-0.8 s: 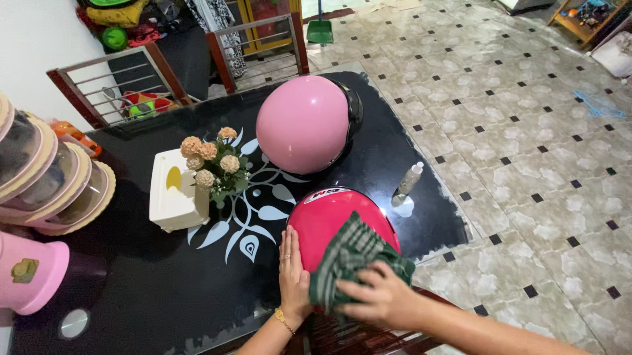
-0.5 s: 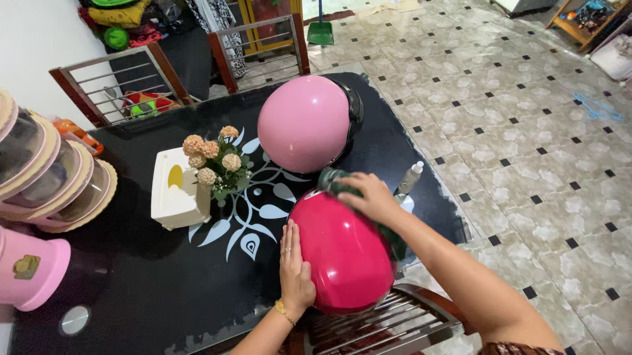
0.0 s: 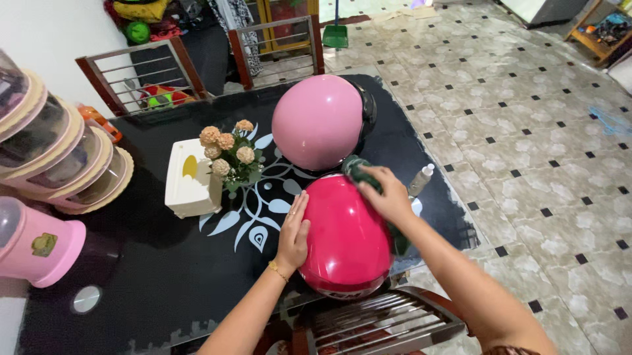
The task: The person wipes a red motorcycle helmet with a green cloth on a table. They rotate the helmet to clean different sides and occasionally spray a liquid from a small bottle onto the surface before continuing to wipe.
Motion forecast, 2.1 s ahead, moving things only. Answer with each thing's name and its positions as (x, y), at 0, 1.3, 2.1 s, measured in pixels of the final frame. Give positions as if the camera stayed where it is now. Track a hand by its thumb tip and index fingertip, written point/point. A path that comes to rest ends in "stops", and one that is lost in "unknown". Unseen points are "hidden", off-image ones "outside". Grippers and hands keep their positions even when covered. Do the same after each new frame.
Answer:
green checked cloth: (367, 182) (325, 206) (379, 246)
left hand: (307, 219)/(306, 195) (268, 230)/(274, 204) (307, 215)/(310, 198)
right hand: (358, 186)/(359, 166) (300, 241)/(290, 227) (366, 290)/(367, 259)

